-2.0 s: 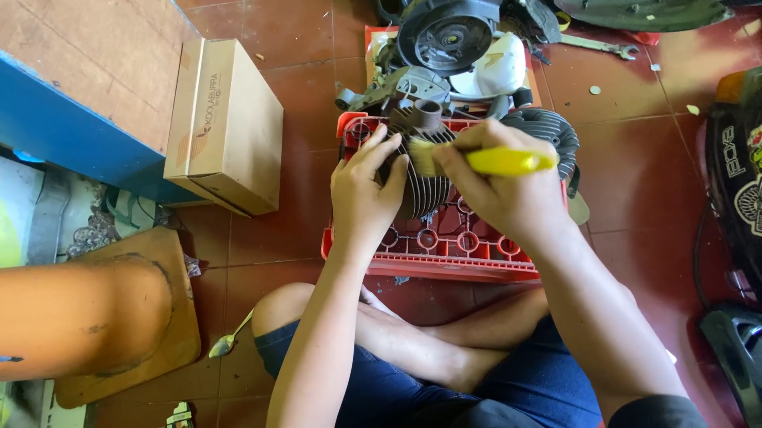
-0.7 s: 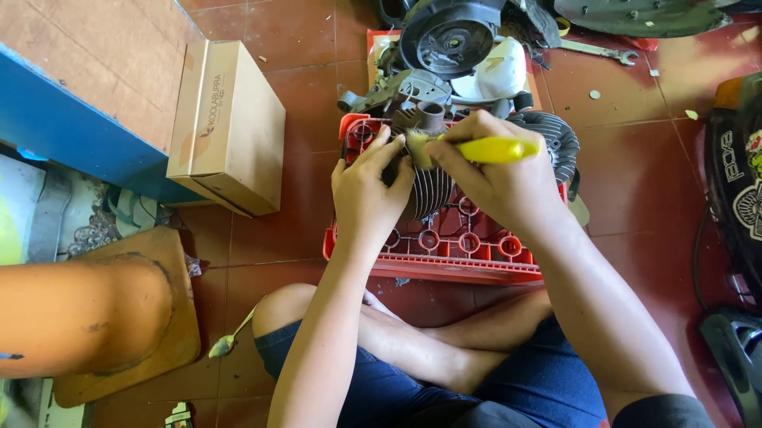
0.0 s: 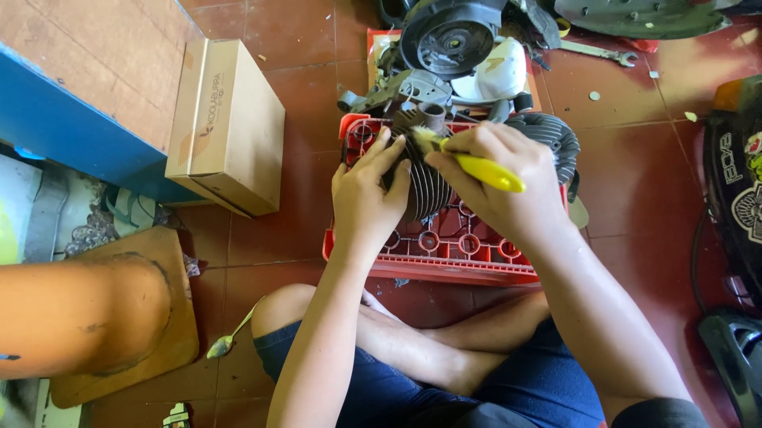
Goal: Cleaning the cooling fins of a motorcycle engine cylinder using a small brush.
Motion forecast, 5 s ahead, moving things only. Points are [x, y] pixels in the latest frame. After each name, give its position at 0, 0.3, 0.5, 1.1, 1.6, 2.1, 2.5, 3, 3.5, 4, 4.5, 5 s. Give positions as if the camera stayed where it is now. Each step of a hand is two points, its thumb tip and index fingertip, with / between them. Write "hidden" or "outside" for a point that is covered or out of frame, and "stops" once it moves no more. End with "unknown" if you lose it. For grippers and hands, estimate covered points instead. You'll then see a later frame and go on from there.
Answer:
yellow-handled paintbrush: [468, 162] [474, 166] [474, 171] [471, 174] [453, 167] [489, 149] [503, 147] [460, 177] [452, 155] [440, 182] [464, 207] [479, 214]
left hand: [406, 165]/[406, 137] [406, 163]/[404, 135] [405, 162]/[405, 135] [407, 176]/[400, 140] [408, 187]/[395, 148] [463, 191]/[427, 129] [420, 167]/[416, 157] [400, 180]/[404, 137] [392, 166]/[400, 138] [382, 172]/[400, 141] [382, 169]/[400, 138] [413, 168]/[398, 139]
right hand: [440, 155]/[452, 150] [444, 160]/[457, 162] [447, 171]/[464, 173] [448, 174]/[450, 160] [429, 175]/[431, 150] [447, 145]/[464, 144] [458, 141]/[476, 138] [434, 184]/[437, 165] [431, 162]/[435, 136] [438, 186]/[427, 167] [457, 216]/[443, 205] [462, 211]/[451, 202]

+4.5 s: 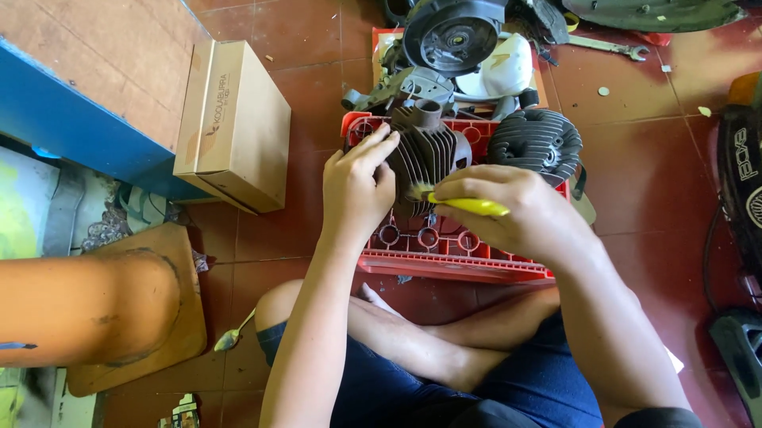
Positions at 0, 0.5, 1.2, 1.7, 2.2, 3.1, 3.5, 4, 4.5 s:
yellow-handled paintbrush: [457, 201] [472, 208] [475, 223] [477, 213] [461, 200] [453, 175] [457, 187] [456, 195] [455, 198]
finned engine cylinder with ported sleeve: [420, 163] [419, 160] [422, 156] [415, 149] [409, 145] [415, 151] stops
left hand: [380, 165]/[398, 135] [411, 164]/[396, 135] [416, 220]/[396, 124] [420, 203]/[391, 109] [416, 198]/[386, 101] [412, 208]/[409, 107] [404, 158]/[409, 109] [403, 142]/[417, 138] [400, 147]/[410, 124]
right hand: [451, 209]/[436, 199] [456, 205]/[444, 195] [458, 223]/[449, 211] [461, 215]/[453, 206] [442, 203]/[436, 193] [428, 181]/[424, 165] [435, 193]/[431, 176] stops

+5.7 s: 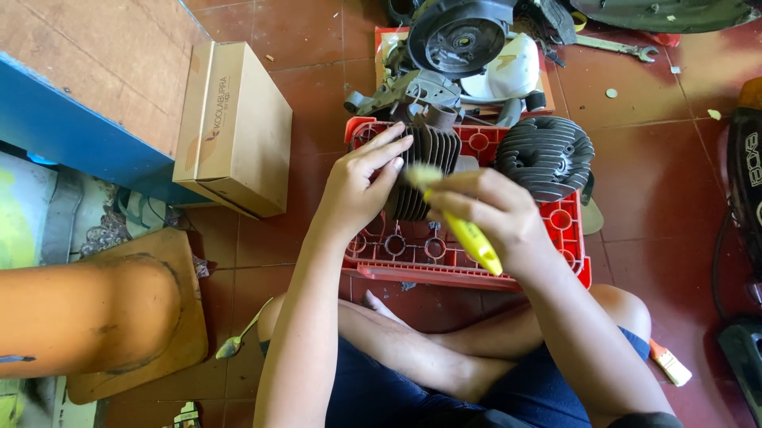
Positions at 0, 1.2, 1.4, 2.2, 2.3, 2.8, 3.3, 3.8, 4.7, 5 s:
yellow-handled paintbrush: [456, 220] [456, 249] [463, 229] [470, 231] [458, 248] [456, 264] [458, 262] [462, 240] [467, 254] [459, 267]
left hand: [396, 160]/[415, 138] [389, 163]/[415, 139] [389, 163]/[414, 138] [404, 168]/[412, 136] [413, 170]/[415, 137] [424, 176]/[411, 136] [416, 152]/[397, 121] [412, 142]/[389, 119] [416, 170]/[404, 133] [419, 170]/[405, 132]
right hand: [433, 212]/[430, 199] [436, 240]/[431, 231] [443, 222]/[442, 209] [450, 223]/[448, 211] [443, 238]/[435, 231] [440, 255]/[436, 248] [438, 252]/[436, 244] [439, 230]/[434, 220] [444, 242]/[441, 232] [442, 258]/[436, 249]

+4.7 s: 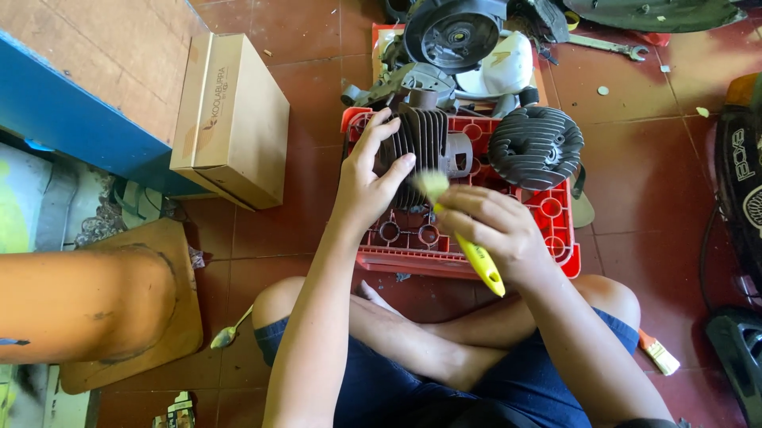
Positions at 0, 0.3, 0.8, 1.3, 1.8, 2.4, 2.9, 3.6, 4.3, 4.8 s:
yellow-handled paintbrush: [461, 234] [453, 248] [450, 249] [447, 238] [436, 235] [434, 257] [447, 256] [435, 214] [460, 180] [462, 163]
left hand: [412, 157]/[400, 121] [415, 156]/[402, 120] [400, 151]/[404, 122] [396, 150]/[402, 122] [396, 152]/[404, 123] [396, 153]/[403, 123] [422, 169]/[397, 121] [404, 137]/[386, 115] [403, 127]/[380, 117] [392, 136]/[374, 129]
right hand: [439, 223]/[436, 212] [436, 239]/[431, 230] [433, 243]/[424, 231] [431, 232]/[422, 221] [424, 228]/[414, 220] [419, 247]/[408, 240] [430, 245]/[422, 238] [421, 205]/[409, 197] [444, 195]/[440, 185] [447, 172]/[442, 166]

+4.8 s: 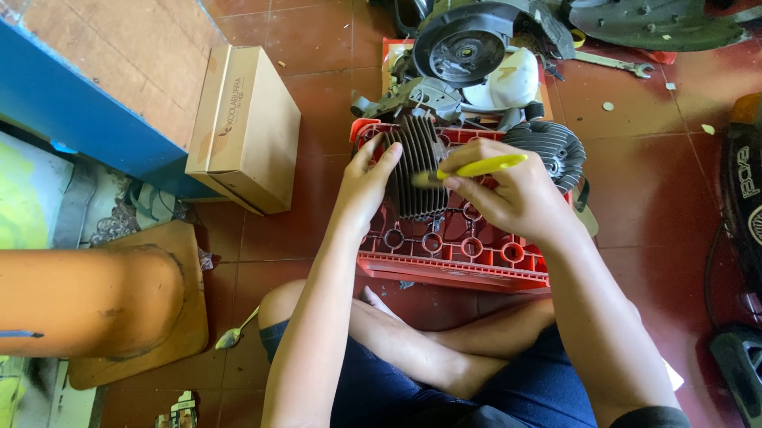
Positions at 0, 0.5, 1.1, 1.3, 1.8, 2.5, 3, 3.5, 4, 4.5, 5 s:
yellow-handled paintbrush: [467, 170] [460, 182] [442, 176] [431, 213] [438, 219] [448, 230] [444, 238] [440, 252] [440, 258] [447, 250] [452, 243]
left hand: [400, 143]/[383, 136] [401, 146]/[408, 126] [398, 144]/[410, 131] [395, 141]/[407, 132] [395, 141]/[406, 130] [417, 157]/[411, 131] [416, 155]/[411, 131] [415, 155]/[410, 131] [415, 157]/[408, 130] [417, 160]/[382, 127] [417, 156]/[386, 143]
right hand: [452, 179]/[448, 172] [443, 190]/[436, 183] [426, 182]/[420, 168] [421, 216]/[415, 208] [427, 224]/[420, 214] [429, 225]/[423, 215] [430, 235]/[421, 229] [425, 250]/[419, 242] [425, 253]/[419, 245] [430, 241]/[418, 233] [433, 237]/[425, 228]

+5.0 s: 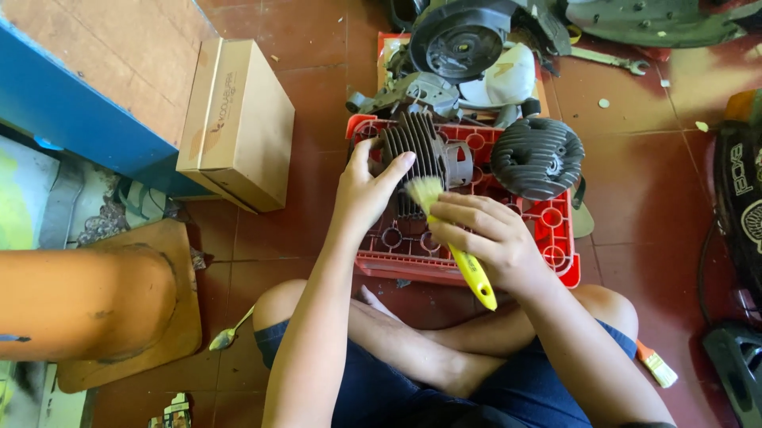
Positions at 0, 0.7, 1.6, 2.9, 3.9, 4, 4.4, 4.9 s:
yellow-handled paintbrush: [452, 243] [443, 260] [445, 264] [445, 231] [459, 254] [453, 241] [443, 255] [439, 243]
finned engine cylinder with ported sleeve: [418, 162] [419, 164] [415, 170] [419, 178] stops
left hand: [416, 155]/[384, 141] [412, 147]/[388, 143] [402, 144]/[386, 145] [403, 148]/[406, 140] [395, 189]/[406, 165] [394, 191]/[405, 165] [385, 184]/[407, 165] [378, 187]/[410, 161]
right hand: [433, 236]/[425, 228] [426, 255]/[419, 247] [424, 255]/[418, 246] [430, 230]/[426, 216] [438, 242]/[428, 232] [432, 232]/[423, 222] [425, 242]/[416, 234] [419, 233]/[411, 223]

